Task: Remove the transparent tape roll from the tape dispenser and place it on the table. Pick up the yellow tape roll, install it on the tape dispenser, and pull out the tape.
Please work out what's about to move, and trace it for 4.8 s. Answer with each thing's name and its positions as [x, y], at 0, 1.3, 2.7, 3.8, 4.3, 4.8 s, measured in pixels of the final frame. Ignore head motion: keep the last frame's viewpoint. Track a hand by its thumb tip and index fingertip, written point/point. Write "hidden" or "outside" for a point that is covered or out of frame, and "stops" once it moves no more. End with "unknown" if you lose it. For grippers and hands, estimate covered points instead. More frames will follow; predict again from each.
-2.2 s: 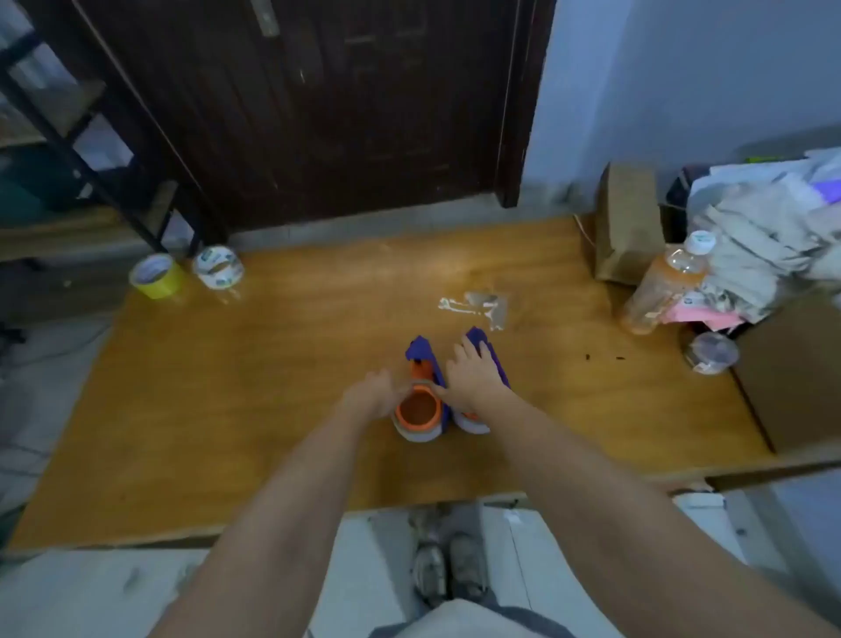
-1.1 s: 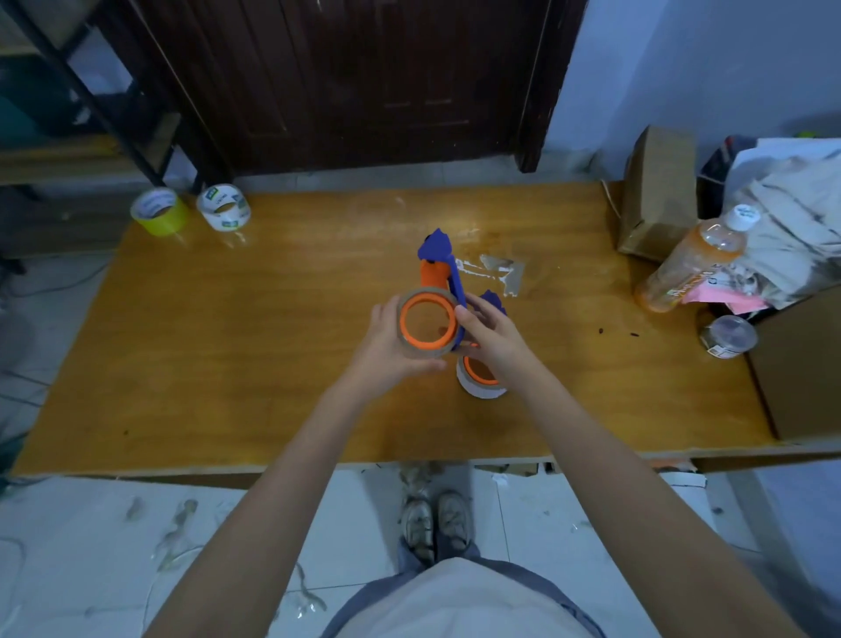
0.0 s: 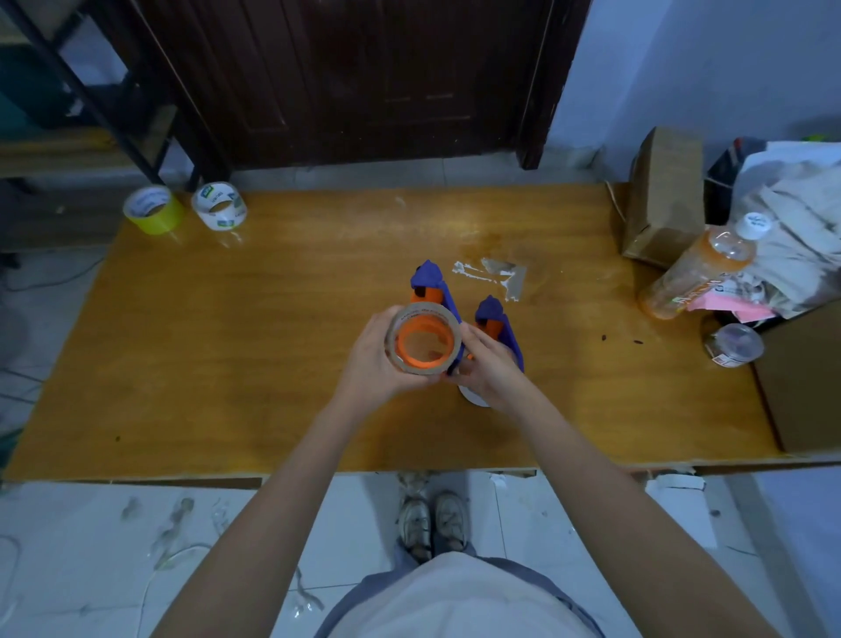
orange and blue tape dispenser: [431, 316] [422, 360] [431, 360] stops
clear tape roll with white core: [423, 339] [384, 356] [144, 324] [145, 267] [130, 261] [140, 265]
left hand: [445, 378]/[421, 313] [412, 372]/[369, 345] [96, 329]/[109, 326] [106, 257]/[113, 257] [116, 286]/[113, 256] [126, 313]/[130, 271]
right hand: [456, 327]/[444, 323] [439, 341]/[438, 328] [151, 321]/[168, 312] [149, 266]/[159, 268] [156, 227]/[145, 207] [143, 199]/[139, 196]

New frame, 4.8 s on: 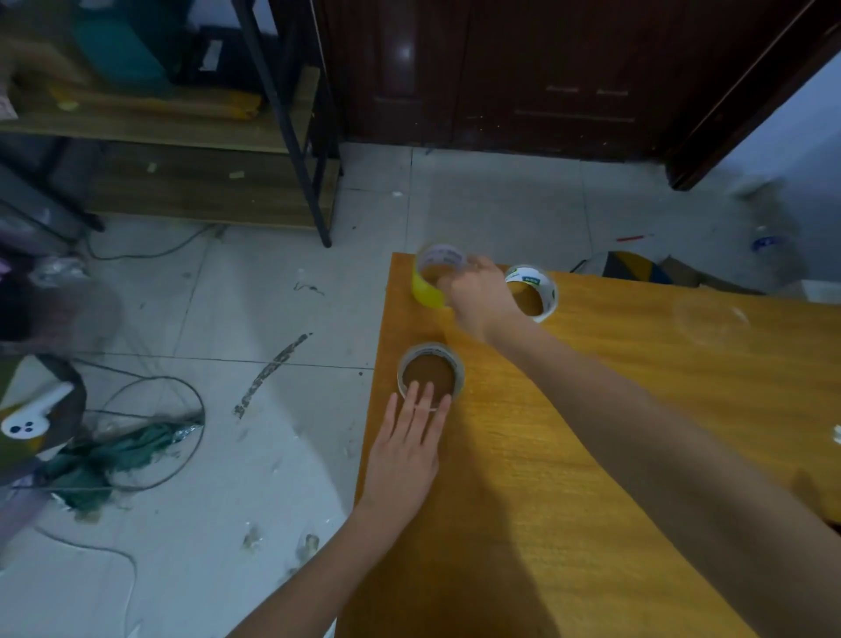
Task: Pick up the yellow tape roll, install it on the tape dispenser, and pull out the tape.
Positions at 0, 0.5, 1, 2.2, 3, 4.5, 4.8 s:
orange and blue tape dispenser: outside outside outside outside outside [820, 591] [801, 580]
clear tape roll with white core: [430, 375] [430, 303] [435, 293] stops
yellow tape roll: [439, 275] [506, 310] [527, 422] outside outside [825, 633] [827, 635]
left hand: [429, 451]/[438, 395] [440, 366]/[438, 318] [533, 389]/[542, 371] outside outside outside outside
right hand: [457, 295]/[443, 284] [502, 321]/[510, 324] [515, 407]/[518, 411] outside outside outside outside

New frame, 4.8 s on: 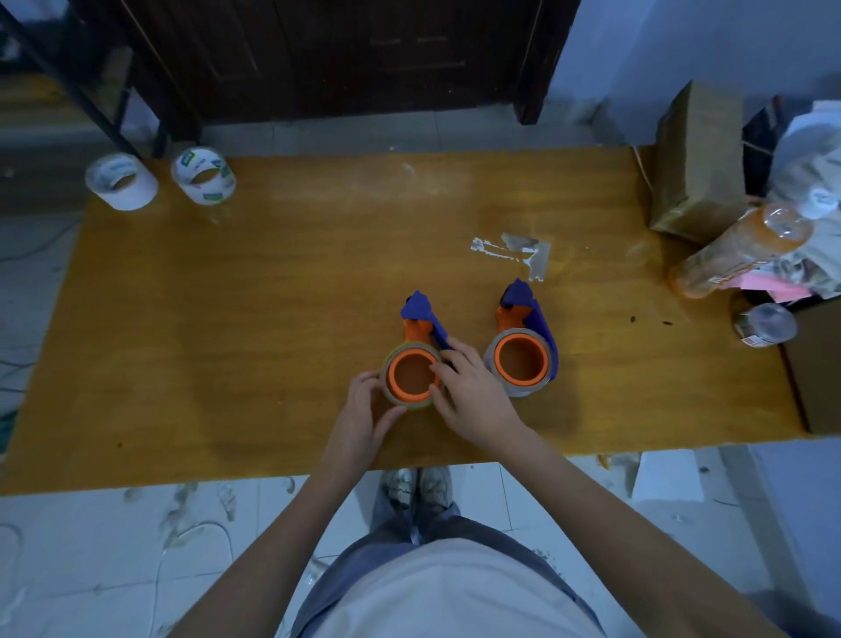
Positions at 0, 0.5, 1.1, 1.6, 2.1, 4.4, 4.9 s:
orange and blue tape dispenser: [419, 350] [419, 348] [448, 349] [426, 354] [432, 357] hidden hidden
yellow tape roll: [413, 376] [417, 374] [428, 355] [418, 388] [433, 407] hidden hidden
left hand: [401, 406]/[385, 386] [406, 403]/[392, 384] [395, 353]/[402, 356] [374, 251]/[373, 256] [368, 219]/[363, 216] unknown
right hand: [432, 385]/[434, 366] [428, 361]/[441, 346] [425, 361]/[419, 355] [416, 397]/[401, 372] [424, 414]/[406, 385] unknown

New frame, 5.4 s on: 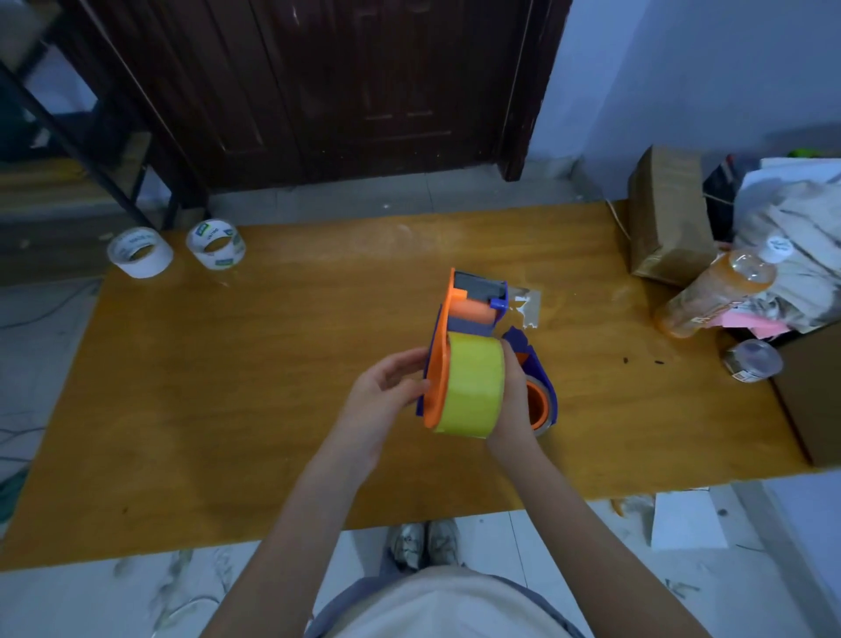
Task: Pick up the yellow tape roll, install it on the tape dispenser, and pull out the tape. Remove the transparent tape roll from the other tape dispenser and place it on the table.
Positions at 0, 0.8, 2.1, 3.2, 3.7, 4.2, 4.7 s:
orange and blue tape dispenser: [463, 342] [424, 379] [432, 377] stops
orange and blue tape dispenser: [532, 381] [532, 381] [527, 382] [546, 355] [550, 349] [527, 377] [516, 375]
clear tape roll with green core: [531, 406] [531, 406] [524, 409] [555, 382] [572, 379] [518, 366] [507, 363]
yellow tape roll: [470, 384] [433, 405] stops
left hand: [425, 381]/[434, 353] [402, 390]/[399, 371] [516, 437]/[508, 375] [554, 424]/[534, 344] [567, 421]/[557, 339] [538, 378]/[473, 350] [528, 383]/[463, 341]
right hand: [478, 355]/[470, 362] [418, 433]/[422, 421] [529, 396]/[547, 386] [567, 371]/[555, 360] [583, 361]/[551, 348] [543, 370]/[539, 378] [559, 358]/[548, 358]

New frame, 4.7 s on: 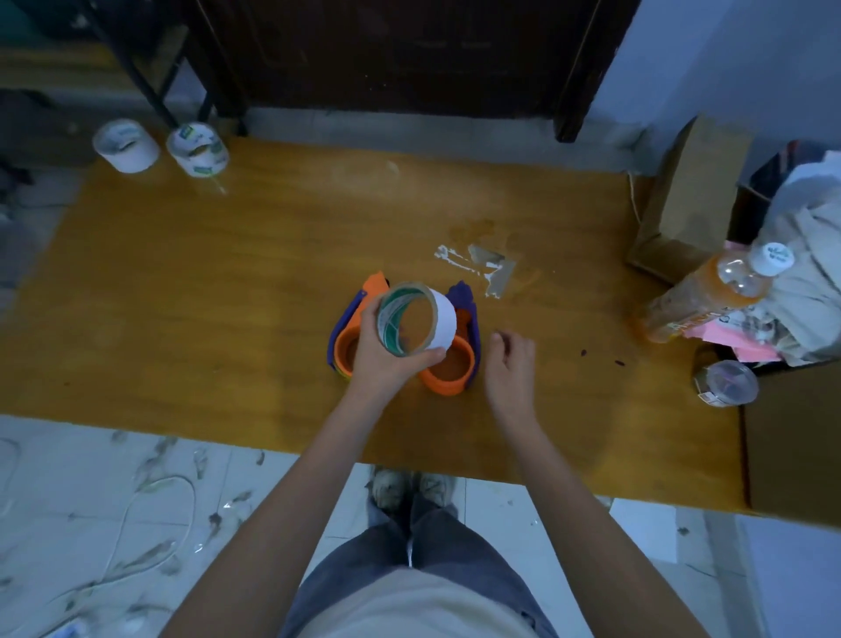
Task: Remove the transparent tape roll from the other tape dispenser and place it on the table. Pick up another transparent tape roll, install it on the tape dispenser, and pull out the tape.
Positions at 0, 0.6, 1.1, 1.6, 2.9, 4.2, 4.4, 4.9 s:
clear tape roll with green core: [417, 322] [281, 302] [165, 275] [168, 221] [172, 182] [188, 153] stops
clear tape roll with printed logos: [197, 149] [197, 149] [197, 149] [197, 149] [167, 59] [197, 284] [254, 341] [379, 403]
left hand: [442, 349]/[391, 293] [254, 314]/[243, 287] [123, 279]/[135, 271] [127, 218]/[137, 220] [135, 172]/[142, 174] [182, 263]/[204, 239] [242, 315]/[263, 296] [350, 392]/[371, 376]
right hand: [493, 333]/[490, 331] [309, 295]/[313, 287] [179, 274]/[194, 268] [183, 215]/[195, 217] [151, 63]/[159, 73] [167, 247]/[178, 267] [222, 301]/[238, 312] [400, 359]/[402, 343]

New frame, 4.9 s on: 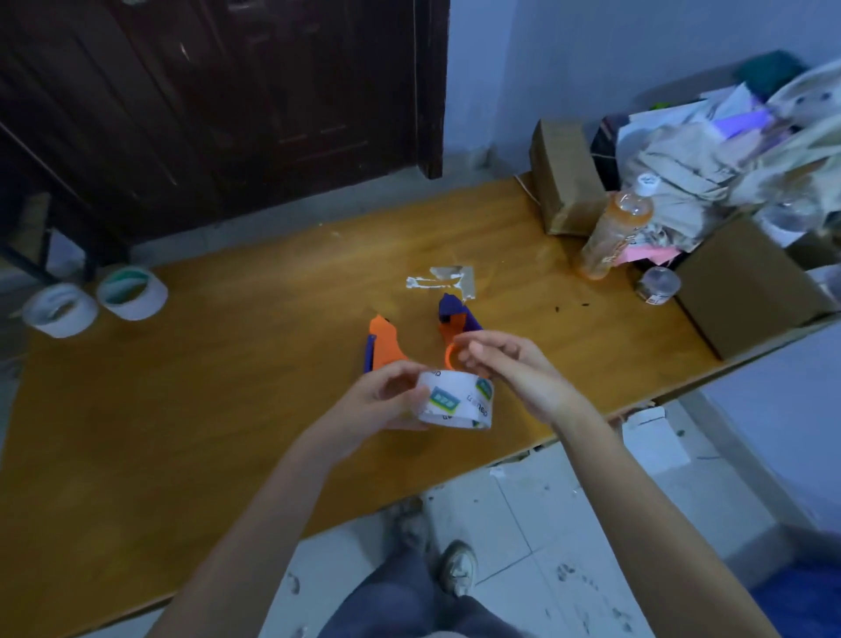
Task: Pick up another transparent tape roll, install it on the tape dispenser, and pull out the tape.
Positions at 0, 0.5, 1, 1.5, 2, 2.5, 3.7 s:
orange and blue tape dispenser: [459, 329] [465, 337] [476, 337] [493, 340] [498, 338] [502, 332] [542, 325]
clear tape roll with printed logos: [455, 399] [466, 348] [481, 348] [483, 355] [502, 359] [507, 354] [566, 357]
left hand: [438, 393]/[439, 379] [464, 375]/[458, 362] [477, 375]/[472, 368] [471, 384]/[472, 370] [494, 390]/[494, 376] [506, 369]/[496, 364] [454, 281]/[454, 272]
right hand: [460, 351]/[451, 341] [490, 347]/[490, 340] [501, 334]/[495, 330] [522, 323]/[519, 329] [529, 325]/[518, 322] [509, 347]/[505, 341] [566, 364]/[538, 339]

